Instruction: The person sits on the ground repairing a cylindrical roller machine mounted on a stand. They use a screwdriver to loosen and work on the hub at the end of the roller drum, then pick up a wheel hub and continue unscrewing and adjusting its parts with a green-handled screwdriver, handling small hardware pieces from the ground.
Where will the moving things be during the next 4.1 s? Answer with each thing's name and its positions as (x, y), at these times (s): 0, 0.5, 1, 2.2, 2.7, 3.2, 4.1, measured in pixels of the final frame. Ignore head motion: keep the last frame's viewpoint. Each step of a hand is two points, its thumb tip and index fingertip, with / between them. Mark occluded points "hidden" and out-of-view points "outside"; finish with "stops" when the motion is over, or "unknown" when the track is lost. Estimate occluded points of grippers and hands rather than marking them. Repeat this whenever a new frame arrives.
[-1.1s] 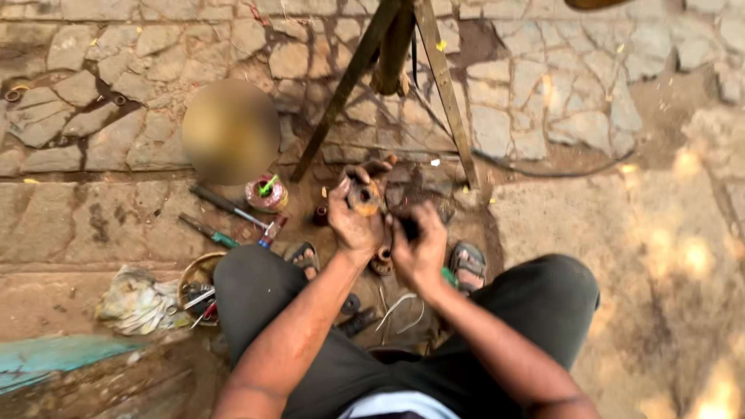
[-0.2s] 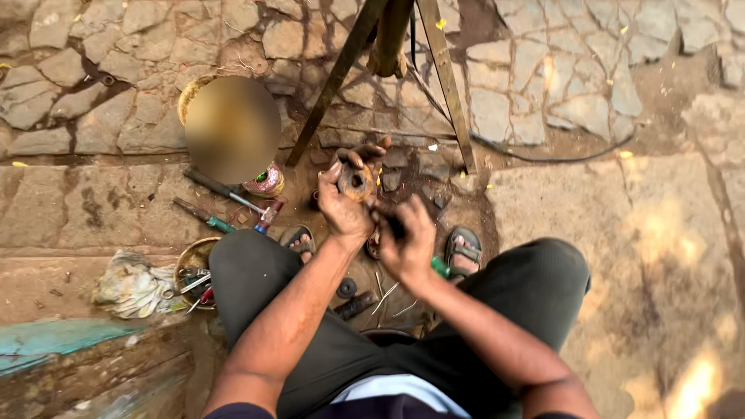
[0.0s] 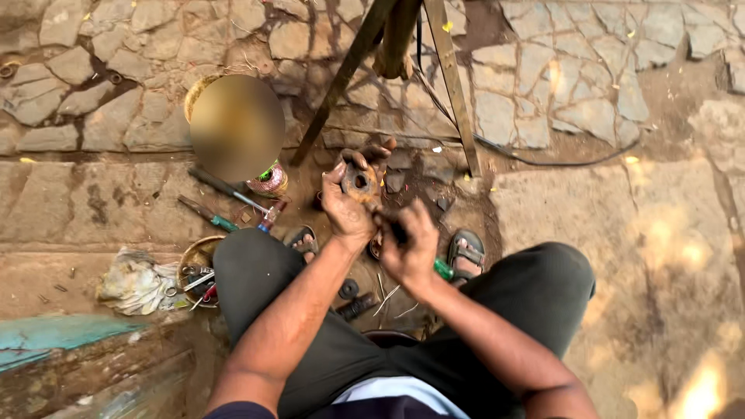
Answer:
green-handled screwdriver: (412, 243) (436, 220) (430, 221) (423, 232) (432, 222) (427, 236) (411, 239)
left hand: (337, 162)/(359, 163) (349, 148)/(374, 156) (363, 158)/(385, 170) (365, 167)/(388, 177) (367, 166)/(384, 173) (367, 164)/(386, 174) (351, 155)/(374, 163)
right hand: (390, 215)/(386, 206) (407, 197)/(410, 191) (400, 202)/(397, 192) (402, 211)/(396, 199) (401, 209)/(392, 197) (400, 210)/(396, 197) (396, 211)/(389, 201)

